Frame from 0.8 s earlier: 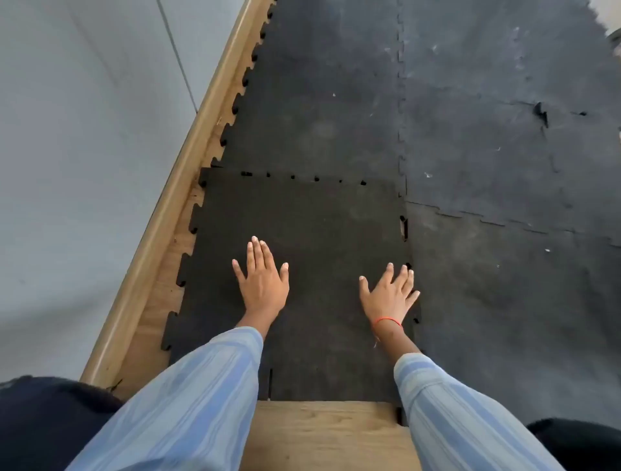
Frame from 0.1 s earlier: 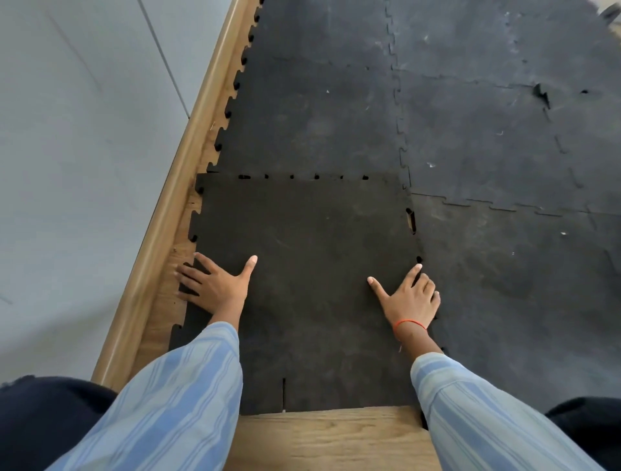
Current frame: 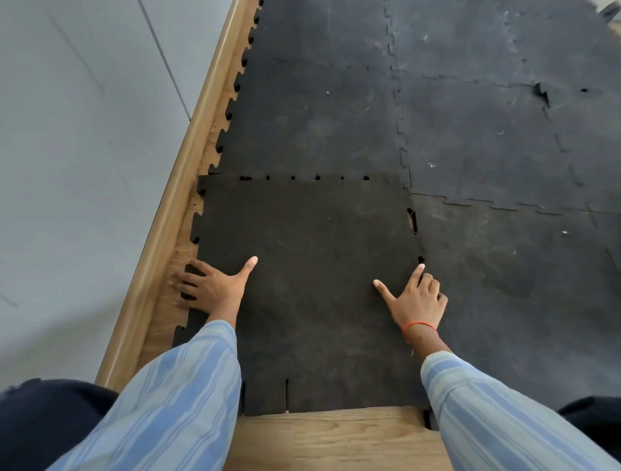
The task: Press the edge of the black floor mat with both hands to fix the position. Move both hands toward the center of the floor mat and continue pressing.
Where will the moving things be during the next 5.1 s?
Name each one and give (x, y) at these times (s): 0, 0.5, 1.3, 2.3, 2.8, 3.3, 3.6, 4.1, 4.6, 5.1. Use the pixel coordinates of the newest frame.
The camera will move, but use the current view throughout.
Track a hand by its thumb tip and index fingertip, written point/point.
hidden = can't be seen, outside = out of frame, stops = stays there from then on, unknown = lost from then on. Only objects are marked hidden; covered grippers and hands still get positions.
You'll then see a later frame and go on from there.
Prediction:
left hand: (255, 259)/(192, 262) (258, 255)/(195, 255) (250, 258)/(190, 258) (279, 260)/(233, 254) (340, 285)/(309, 260) stops
right hand: (377, 279)/(426, 266) (376, 299)/(428, 291) (367, 293)/(424, 288) (368, 294)/(410, 284) (390, 300)/(431, 291) (396, 318)/(435, 309) (385, 327)/(427, 316) (391, 354)/(435, 346) (377, 331)/(417, 318) (380, 314)/(421, 306)

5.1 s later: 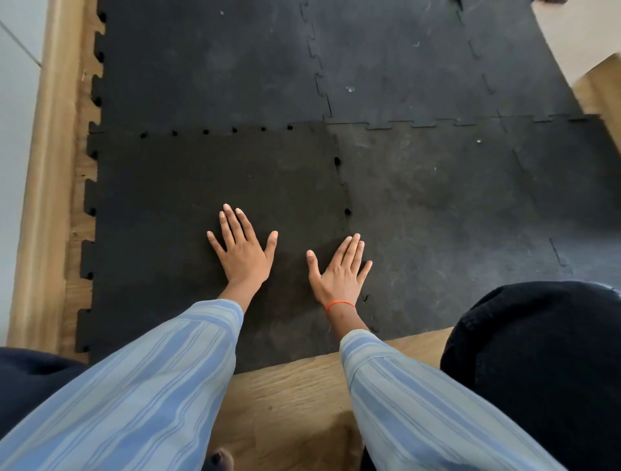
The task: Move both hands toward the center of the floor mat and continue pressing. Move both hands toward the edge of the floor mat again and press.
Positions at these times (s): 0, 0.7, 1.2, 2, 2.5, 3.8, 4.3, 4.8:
black interlocking floor mat tile: (221, 243) (221, 246) (223, 244) (228, 246) (233, 248) (233, 245) (232, 244) (226, 246)
left hand: (272, 233)/(234, 213) (274, 228)/(240, 200) (259, 193)/(236, 160) (260, 192)/(238, 158) (215, 172)/(191, 145) (220, 170)/(191, 138) (241, 163)/(210, 129) (277, 256)/(253, 187)
right hand: (313, 252)/(353, 237) (300, 208)/(331, 183) (305, 175)/(337, 152) (282, 155)/(300, 128) (244, 165)/(248, 133) (227, 185)/(249, 133) (241, 173)/(261, 128) (297, 217)/(328, 189)

